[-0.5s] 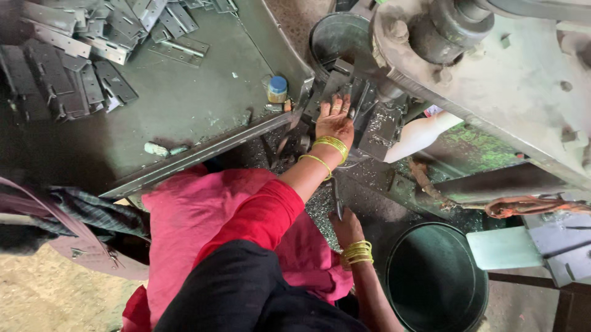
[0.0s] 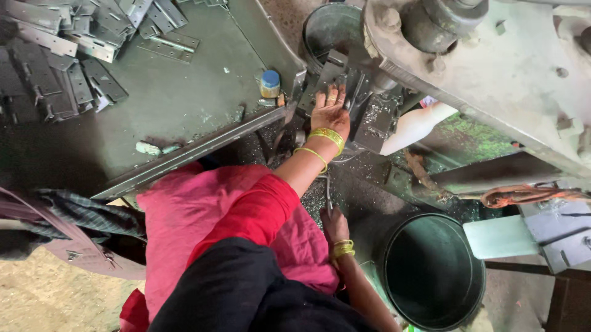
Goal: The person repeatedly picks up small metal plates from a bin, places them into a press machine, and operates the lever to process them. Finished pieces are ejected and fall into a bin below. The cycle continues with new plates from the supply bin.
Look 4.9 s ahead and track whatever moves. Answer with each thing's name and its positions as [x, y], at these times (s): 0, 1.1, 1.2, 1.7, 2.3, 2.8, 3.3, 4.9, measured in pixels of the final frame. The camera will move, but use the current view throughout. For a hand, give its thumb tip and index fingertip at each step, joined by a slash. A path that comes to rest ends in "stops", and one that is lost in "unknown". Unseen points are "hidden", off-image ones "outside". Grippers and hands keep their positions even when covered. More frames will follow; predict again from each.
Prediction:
metal press lever: [328, 194] [333, 189] [335, 194] [342, 193] [331, 199] [326, 201] [332, 195] [349, 188]
steel hinge plate: [352, 92] [344, 116] [343, 122] [347, 118] [350, 114] [343, 118] [353, 107] hidden
bunch of steel hinge plates: [61, 89] [61, 89] [61, 89] [61, 89] [61, 89] [61, 89] [61, 89] [87, 105]
left hand: [344, 117]/[346, 100] [341, 154]/[331, 119] [332, 163]/[329, 130] [356, 133]/[356, 126] [338, 131]/[337, 123] [333, 135]/[334, 127] [335, 139]/[330, 137] [91, 99]/[49, 87]
right hand: [326, 210]/[333, 216] [335, 201]/[344, 193] [335, 200]/[344, 193] [339, 200]/[347, 192] [326, 212]/[336, 211] [324, 215]/[332, 217] [321, 214]/[330, 218] [367, 201]/[373, 202]

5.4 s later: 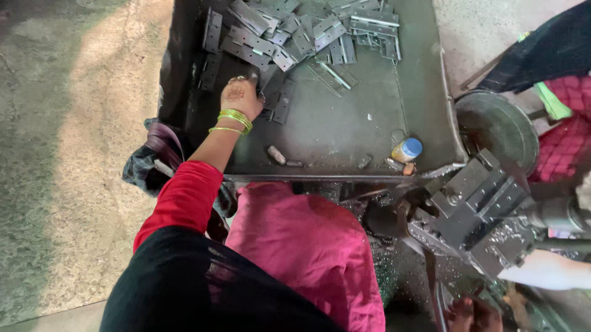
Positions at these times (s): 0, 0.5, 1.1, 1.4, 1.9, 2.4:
metal press lever: [431, 274] [422, 275] [413, 268] [393, 268] [402, 274] [406, 272]
steel hinge plate: [265, 83] [427, 183] [492, 198] [493, 195] [483, 207] [486, 195]
bunch of steel hinge plates: [274, 98] [325, 138] stops
left hand: [263, 97]/[255, 88] [413, 182]/[422, 167] [450, 224]/[453, 217] [445, 224]/[449, 215] [452, 222]/[459, 206] [463, 212]/[467, 201]
right hand: [460, 299]/[460, 300] [450, 295]/[452, 294] [406, 288]/[414, 286] [383, 284]/[389, 291] [386, 289]/[393, 297] [390, 294]/[397, 300]

